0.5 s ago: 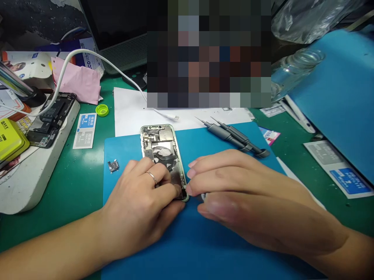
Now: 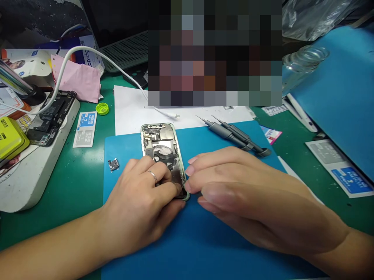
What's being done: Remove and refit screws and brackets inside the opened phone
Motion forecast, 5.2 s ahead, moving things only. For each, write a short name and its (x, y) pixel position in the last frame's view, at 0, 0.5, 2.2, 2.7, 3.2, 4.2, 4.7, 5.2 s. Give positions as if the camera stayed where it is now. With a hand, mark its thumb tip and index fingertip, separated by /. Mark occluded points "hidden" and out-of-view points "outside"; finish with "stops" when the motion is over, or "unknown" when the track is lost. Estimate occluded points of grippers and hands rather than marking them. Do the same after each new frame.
silver precision screwdriver: hidden hidden hidden (251, 161) (233, 155) (207, 167) (208, 166) (203, 163)
left hand: (182, 196)/(176, 198) (183, 197)/(175, 198) (184, 198)/(176, 198) (186, 204)/(186, 187) (189, 212)/(183, 191) unknown

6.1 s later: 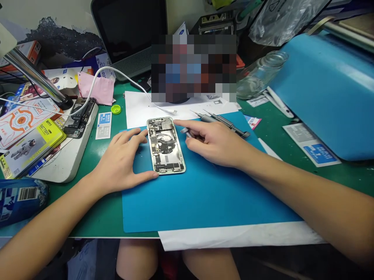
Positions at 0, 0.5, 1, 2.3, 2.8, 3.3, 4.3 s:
left hand: (160, 177)/(153, 140) (160, 178)/(154, 139) (161, 177)/(154, 141) (162, 178)/(155, 138) (161, 174)/(155, 128) (157, 166)/(156, 132) (157, 167)/(154, 129)
right hand: (189, 140)/(170, 125) (189, 140)/(170, 124) (186, 138)/(168, 126) (188, 137)/(171, 124) (188, 136)/(172, 123) (188, 136)/(171, 121) (188, 131)/(179, 119)

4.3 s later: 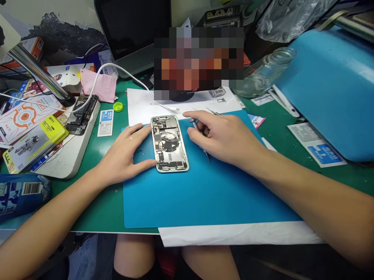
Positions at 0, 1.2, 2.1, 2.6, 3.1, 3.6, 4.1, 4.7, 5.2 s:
silver precision screwdriver: (200, 138) (200, 143) (200, 139) (201, 140) (197, 135) (190, 131) stops
small metal bracket: hidden (129, 147) (128, 146) (126, 141) (137, 143) (163, 166) (162, 164) (160, 161) (159, 159)
left hand: (158, 164)/(156, 126) (127, 151)/(125, 143) (134, 149)/(131, 145) (125, 141)/(128, 138) (134, 140)/(142, 140) (162, 159)/(165, 161) (165, 168)/(166, 152) (163, 166)/(164, 151) (163, 166)/(165, 151)
right hand: (190, 129)/(181, 116) (192, 130)/(184, 120) (189, 129)/(182, 119) (188, 128)/(183, 119) (186, 135)/(179, 123) (165, 170)/(171, 162) (169, 169)/(166, 159) (168, 168)/(162, 158) (169, 166)/(161, 159)

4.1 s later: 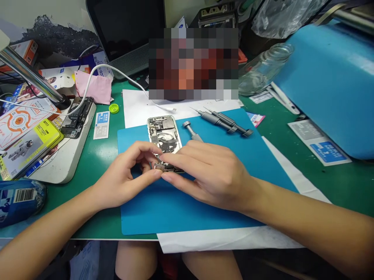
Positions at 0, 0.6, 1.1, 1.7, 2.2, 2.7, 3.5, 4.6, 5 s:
small metal bracket: (159, 167) (156, 165) (155, 162) (162, 158) (158, 158) stops
left hand: (162, 171)/(163, 155) (160, 169)/(161, 154) (160, 169)/(162, 153) (143, 151)/(145, 148) (148, 157)/(149, 158) (147, 158)/(148, 160) (148, 161)/(150, 162) (151, 173)/(159, 166) (152, 171)/(158, 166)
right hand: (166, 172)/(162, 162) (165, 171)/(158, 161) (167, 169)/(158, 162) (166, 163)/(160, 157) (160, 159)/(157, 156) (159, 163)/(155, 158) (160, 169)/(155, 164) (168, 164)/(165, 167) (168, 162)/(166, 163)

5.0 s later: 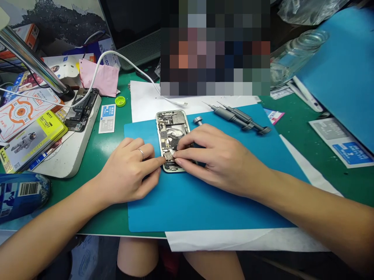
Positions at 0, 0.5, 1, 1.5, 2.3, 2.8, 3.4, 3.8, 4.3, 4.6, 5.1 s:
left hand: (161, 167)/(166, 162) (161, 166)/(163, 159) (161, 169)/(166, 164) (161, 168)/(164, 162) (160, 168)/(168, 158) (162, 169)/(167, 157) (161, 168)/(169, 159) (165, 171)/(167, 159) (170, 178)/(168, 157) stops

